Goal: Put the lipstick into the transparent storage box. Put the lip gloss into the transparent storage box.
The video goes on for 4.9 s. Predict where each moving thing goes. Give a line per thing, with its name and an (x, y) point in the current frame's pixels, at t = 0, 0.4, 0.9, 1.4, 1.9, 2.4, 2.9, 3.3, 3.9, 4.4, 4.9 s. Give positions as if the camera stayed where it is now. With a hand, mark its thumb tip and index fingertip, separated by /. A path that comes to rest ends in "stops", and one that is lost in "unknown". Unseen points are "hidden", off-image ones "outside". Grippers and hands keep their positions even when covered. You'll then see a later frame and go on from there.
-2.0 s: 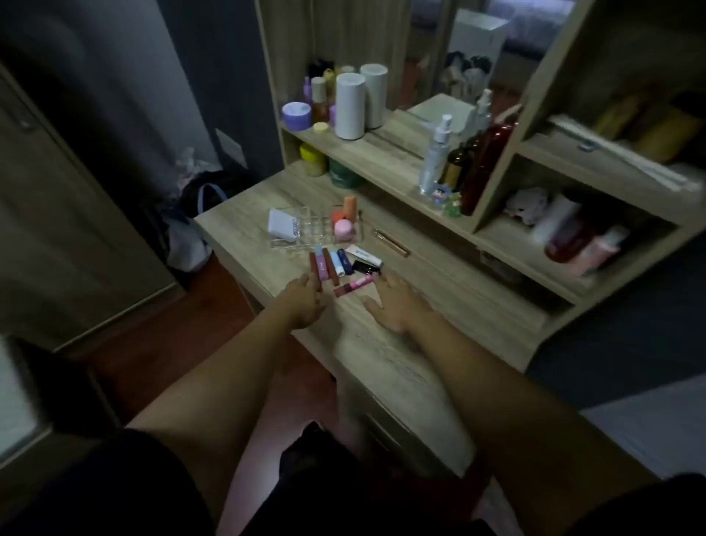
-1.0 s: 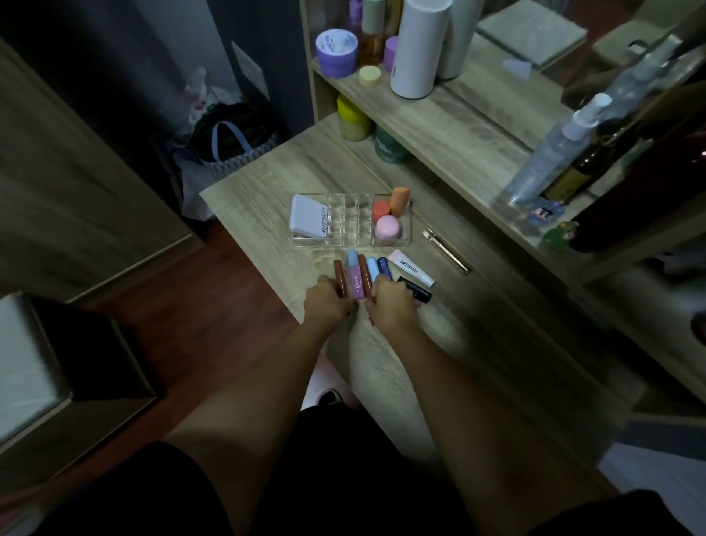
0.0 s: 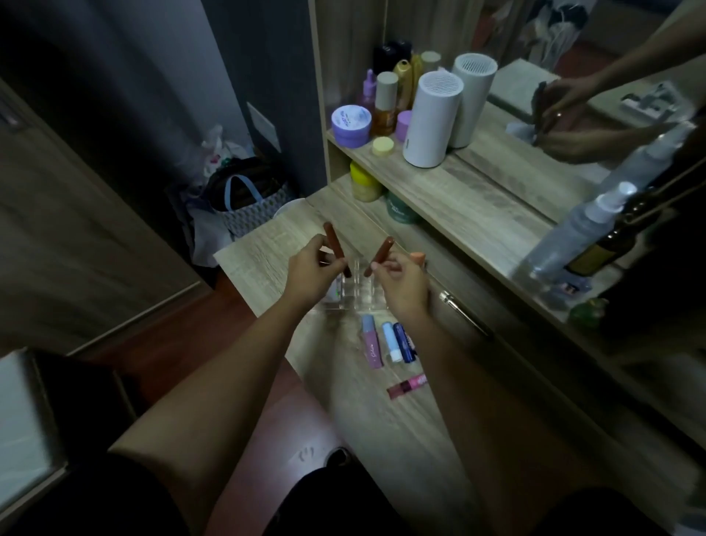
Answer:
slim brown lipstick: (336, 248) (347, 253) stops
purple lip gloss with blue cap: (372, 341) (372, 341) (372, 341) (372, 341) (372, 341) (372, 341) (372, 341) (372, 334) (372, 336) (334, 279) (341, 272)
gold lip gloss with silver top: (464, 314) (464, 314) (464, 314) (464, 314) (464, 314) (464, 314) (464, 314) (454, 305) (450, 310) (407, 261) (390, 259)
left hand: (348, 261)/(339, 252) (349, 263)/(345, 256) (350, 266)/(343, 256) (350, 263)/(349, 251) (348, 268)/(350, 250) (349, 286)/(335, 255) (369, 345)/(371, 324) (382, 357)/(379, 346) (382, 347)/(370, 342) (341, 280)/(337, 271) (352, 271)/(341, 271)
right hand: (374, 267)/(378, 260) (368, 268)/(368, 261) (366, 272)/(368, 267) (363, 265)/(365, 256) (365, 268)/(372, 245) (389, 287)/(396, 265) (436, 337)/(437, 315) (460, 345)/(459, 311) (463, 324)/(464, 310) (403, 268)/(405, 254) (387, 266)/(387, 254)

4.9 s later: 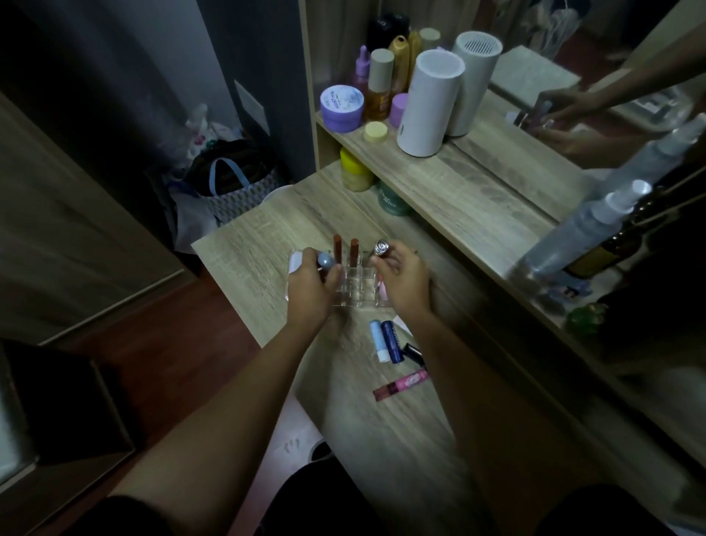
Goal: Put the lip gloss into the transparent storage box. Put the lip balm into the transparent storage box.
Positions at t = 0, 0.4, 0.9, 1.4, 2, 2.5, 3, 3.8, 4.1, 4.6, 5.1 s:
pink lip gloss tube: (400, 385) (400, 385) (400, 385) (404, 384) (391, 369) (348, 277) (350, 273) (353, 268) stops
white squeeze tube: (400, 325) (400, 325) (400, 325) (400, 325) (419, 315) (378, 265) (370, 267) stops
light blue lip balm: (379, 341) (379, 341) (379, 341) (379, 341) (379, 341) (379, 341) (379, 341) (379, 341) (375, 343) (356, 341) (326, 286)
dark blue lip balm: (392, 341) (392, 341) (392, 341) (392, 341) (392, 341) (392, 341) (392, 341) (392, 341) (391, 342) (385, 339) (357, 288)
left hand: (338, 266)/(327, 265) (341, 269)/(328, 267) (347, 267)/(324, 257) (393, 386)/(380, 382) (371, 373)/(362, 365) (346, 279)/(344, 271) (349, 266)/(347, 248) (351, 313)/(349, 306) (368, 350)/(372, 340) (364, 342)/(341, 328) (332, 292)/(324, 284)
right hand: (376, 261)/(377, 248) (369, 258)/(373, 242) (373, 261)/(379, 240) (435, 322)/(430, 321) (425, 323)/(425, 312) (380, 276)/(381, 267) (375, 277)/(373, 268) (402, 300)/(401, 297) (388, 328)/(393, 329) (379, 327)/(387, 314) (354, 300)/(358, 282)

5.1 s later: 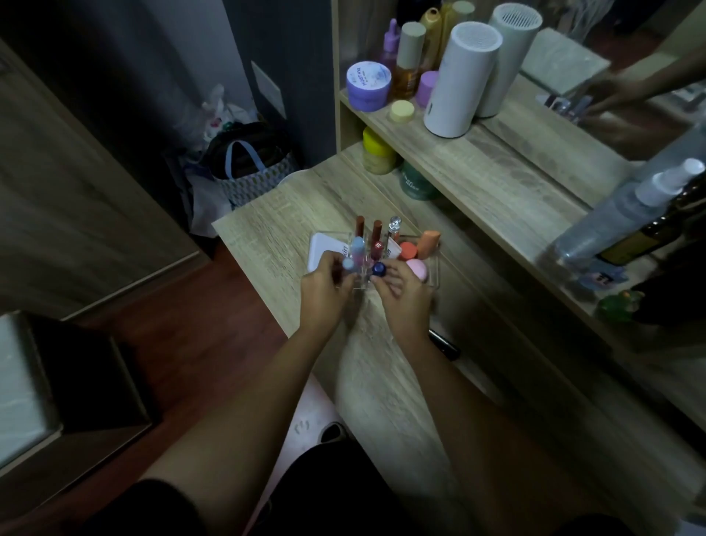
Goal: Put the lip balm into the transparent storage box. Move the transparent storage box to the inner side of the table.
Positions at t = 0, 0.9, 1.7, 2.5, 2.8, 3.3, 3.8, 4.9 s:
slim brown lipstick: (360, 227) (360, 227) (360, 227) (360, 227) (360, 227) (360, 227) (359, 227) (447, 292)
slim brown lipstick: (376, 231) (376, 231) (376, 231) (376, 231) (376, 231) (376, 231) (376, 231) (461, 302)
purple lip gloss with blue cap: (357, 248) (357, 248) (357, 248) (357, 248) (357, 248) (357, 248) (357, 248) (432, 309)
gold lip gloss with silver top: (394, 229) (394, 229) (394, 229) (394, 229) (394, 229) (394, 229) (393, 229) (481, 309)
pink lip gloss tube: (376, 251) (376, 251) (376, 251) (376, 251) (376, 251) (376, 251) (375, 249) (455, 327)
white squeeze tube: (393, 249) (393, 249) (393, 249) (393, 249) (393, 249) (393, 249) (393, 251) (471, 334)
light blue lip balm: (347, 267) (355, 270) (355, 270) (355, 270) (355, 270) (355, 270) (355, 269) (420, 329)
dark blue lip balm: (378, 271) (373, 271) (373, 271) (373, 271) (373, 271) (373, 271) (373, 272) (439, 340)
black lipstick with silver end: (443, 345) hidden (400, 273) (392, 272) (390, 272) (391, 273) (390, 273) (458, 353)
transparent storage box: (372, 262) (372, 262) (372, 262) (372, 262) (372, 262) (372, 262) (373, 263) (444, 333)
left hand: (354, 274)/(346, 265) (353, 296)/(348, 287) (374, 346)/(376, 312) (375, 347)/(375, 311) (359, 332)/(356, 310) (301, 275)/(296, 278) (337, 290)/(328, 251) (405, 345)/(401, 284)
right hand: (375, 282)/(379, 264) (411, 310)/(417, 297) (401, 284)/(407, 260) (395, 282)/(403, 261) (391, 282)/(400, 264) (392, 284)/(401, 264) (399, 292)/(430, 258) (461, 385)/(515, 349)

